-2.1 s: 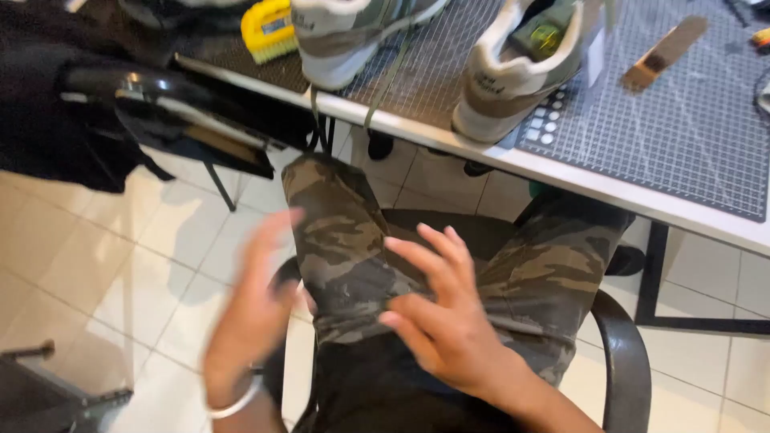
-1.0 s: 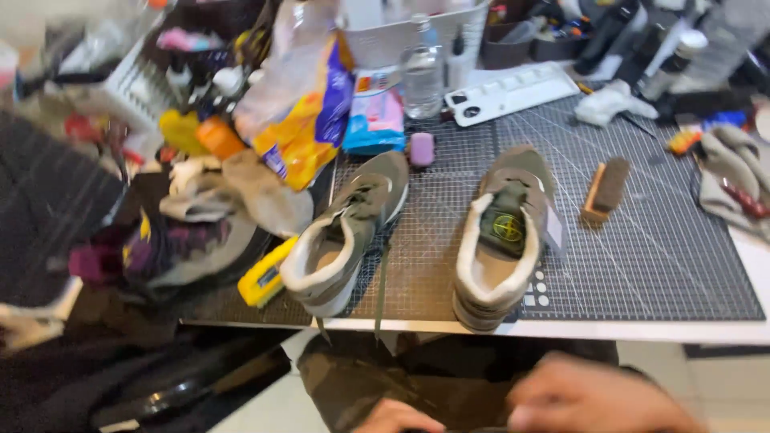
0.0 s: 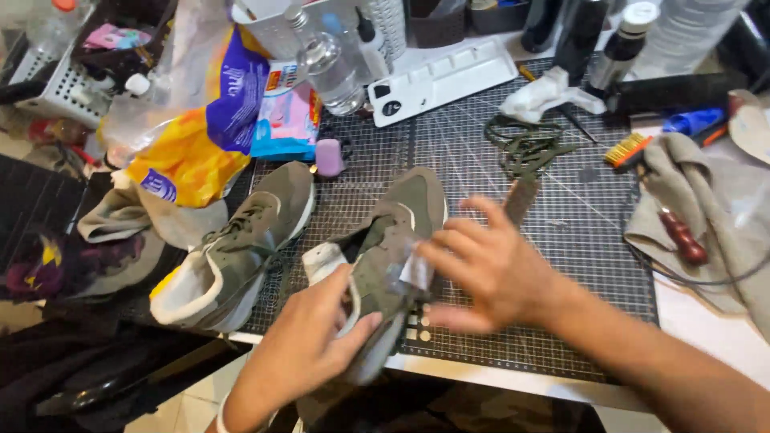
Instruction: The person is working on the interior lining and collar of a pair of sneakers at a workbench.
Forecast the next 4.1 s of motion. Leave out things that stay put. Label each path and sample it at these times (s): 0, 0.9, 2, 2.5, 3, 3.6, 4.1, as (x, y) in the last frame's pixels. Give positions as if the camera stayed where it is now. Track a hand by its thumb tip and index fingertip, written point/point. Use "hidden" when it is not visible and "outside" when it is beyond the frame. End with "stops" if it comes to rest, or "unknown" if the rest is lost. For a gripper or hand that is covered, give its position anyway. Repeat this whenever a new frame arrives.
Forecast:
unlaced olive green sneaker with plastic tag: (387, 265) (381, 296) (345, 327) (355, 345) (341, 335) (359, 314) (326, 303)
purple eraser block: (328, 156) (328, 156) (328, 156) (333, 153) (340, 149) (401, 208) hidden
left hand: (378, 317)/(369, 286) (307, 361)/(277, 344) (277, 387)/(299, 362) (314, 371)/(345, 342) (285, 351)/(326, 329) (290, 356)/(320, 323) (273, 316)/(297, 293)
right hand: (414, 301)/(414, 253) (315, 369)/(311, 354) (285, 158)/(317, 133) (300, 165)/(318, 145) (330, 153)/(324, 149) (387, 220)/(387, 190) (441, 223)/(432, 206)

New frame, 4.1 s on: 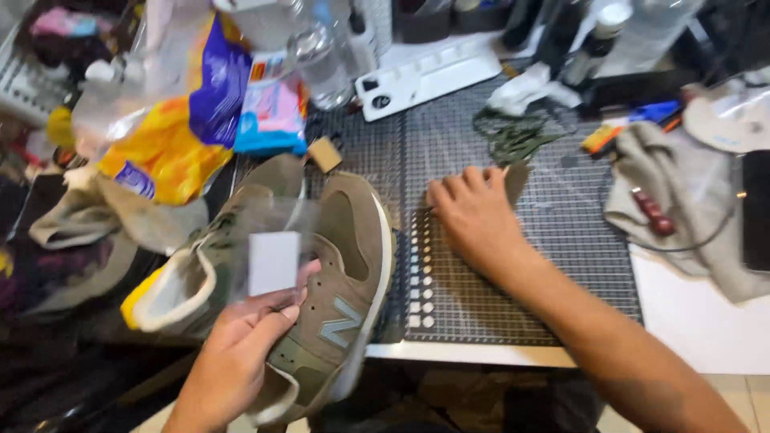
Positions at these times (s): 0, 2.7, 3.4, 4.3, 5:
unlaced olive green sneaker with plastic tag: (327, 301) (345, 263) (314, 260) (338, 283) (341, 283)
folded maroon sandpaper scrap: hidden hidden hidden (562, 147) (551, 179)
left hand: (295, 308)/(314, 284) (364, 287)/(365, 272) (326, 293)/(336, 270) (343, 352)/(359, 285) (346, 342)/(353, 267)
right hand: (446, 209)/(437, 192) (307, 136)/(304, 134) (320, 99)/(321, 100) (570, 163)/(577, 150) (546, 188)/(566, 181)

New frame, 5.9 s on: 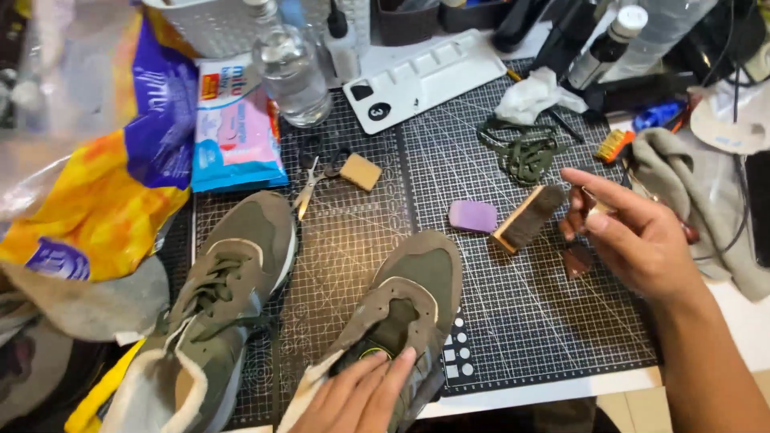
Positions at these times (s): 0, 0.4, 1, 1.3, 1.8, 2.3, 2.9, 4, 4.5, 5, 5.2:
unlaced olive green sneaker with plastic tag: (385, 337) (386, 338) (420, 391) (432, 375) (422, 397) (423, 398) (451, 413) (452, 390) (455, 385) stops
folded maroon sandpaper scrap: (592, 204) (576, 217) (563, 278) (544, 296) (513, 324) (515, 300) (513, 363) (494, 399) (484, 406) stops
left hand: outside/(416, 350) (415, 424)/(388, 326) (433, 420)/(428, 388) (446, 414)/(433, 384) outside/(440, 391) outside/(438, 395) outside/(440, 399) outside/(473, 389) outside/(474, 384) stops
right hand: (592, 223)/(567, 176) (582, 225)/(553, 198) (565, 275)/(546, 263) (551, 310)/(530, 282) (516, 316)/(496, 310) (516, 322)/(500, 292) (512, 372)/(506, 359) (487, 389)/(490, 389) (482, 401)/(486, 389) (484, 406)/(486, 392) (484, 406)/(481, 399)

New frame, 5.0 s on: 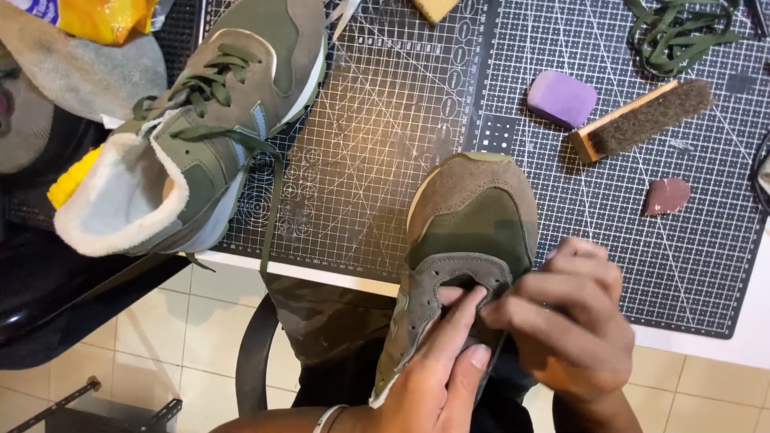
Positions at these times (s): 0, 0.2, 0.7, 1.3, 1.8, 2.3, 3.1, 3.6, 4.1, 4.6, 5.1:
folded maroon sandpaper scrap: (487, 313) (485, 312) (488, 307) (490, 307) (503, 296) (500, 311) (499, 308) (498, 292) (496, 306) (481, 306) (492, 299)
right hand: (489, 313)/(497, 300) (489, 313)/(488, 305) (498, 307)/(491, 295) (512, 306)/(489, 299) (511, 290)/(505, 287) (518, 305)/(505, 304) (527, 312)/(497, 307) (514, 292)/(502, 283) (515, 308)/(497, 300) (483, 302)/(485, 298) (505, 299)/(498, 296)

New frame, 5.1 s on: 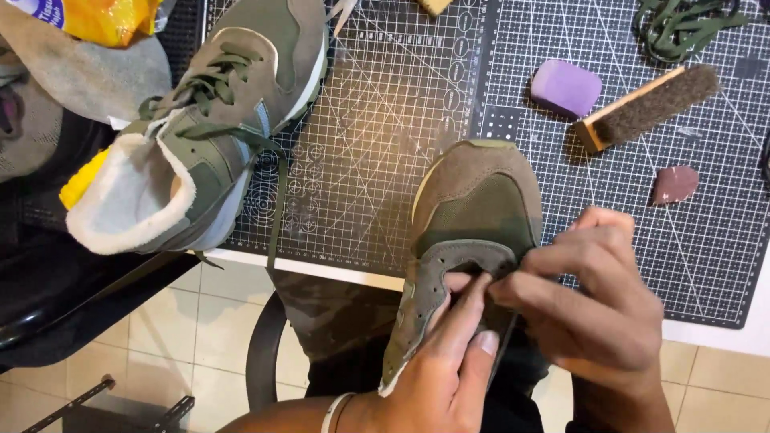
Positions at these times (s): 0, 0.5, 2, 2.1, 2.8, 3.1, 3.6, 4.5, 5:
unlaced olive green sneaker with plastic tag: (467, 267) (467, 267) (467, 270) (469, 271) (469, 266) (470, 271) (483, 274) (495, 267) (491, 261)
folded maroon sandpaper scrap: (496, 289) (503, 286) (491, 316) (510, 290) (501, 294) (506, 288) (608, 277) (555, 277) (555, 265)
left hand: (487, 341)/(490, 271) (488, 341)/(490, 271) (484, 347)/(484, 276) (493, 342)/(489, 277) (490, 341)/(487, 275) (491, 341)/(486, 275) (496, 350)/(498, 259) (531, 365)/(513, 302) (509, 313)/(505, 278)
right hand: (509, 287)/(502, 285) (512, 276)/(507, 278) (518, 340)/(497, 312) (514, 297)/(520, 287) (509, 318)/(507, 303) (508, 306)/(520, 281) (597, 284)/(598, 260) (559, 298)/(555, 291) (570, 282)/(547, 271)

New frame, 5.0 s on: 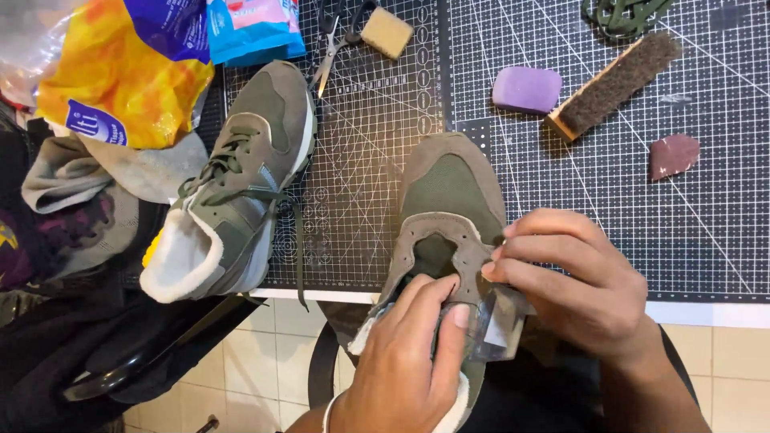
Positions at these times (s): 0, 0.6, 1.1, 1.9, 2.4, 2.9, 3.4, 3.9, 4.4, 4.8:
folded maroon sandpaper scrap: (494, 260) (477, 266) (476, 270) (484, 270) (475, 284) (473, 287) (470, 295) (477, 320) (474, 286) (471, 293)
left hand: (457, 310)/(460, 279) (459, 316)/(455, 276) (469, 321)/(458, 273) (472, 320)/(462, 272) (469, 321)/(463, 267) (470, 325)/(466, 267) (469, 335)/(463, 267) (469, 332)/(463, 259) (470, 322)/(468, 256) (466, 325)/(466, 257)
right hand: (508, 274)/(490, 267) (475, 313)/(471, 286) (481, 307)/(473, 282) (492, 299)/(484, 280) (479, 316)/(473, 295) (487, 320)/(474, 299) (480, 326)/(473, 298) (498, 329)/(474, 319) (502, 305)/(480, 281) (481, 309)/(477, 287)

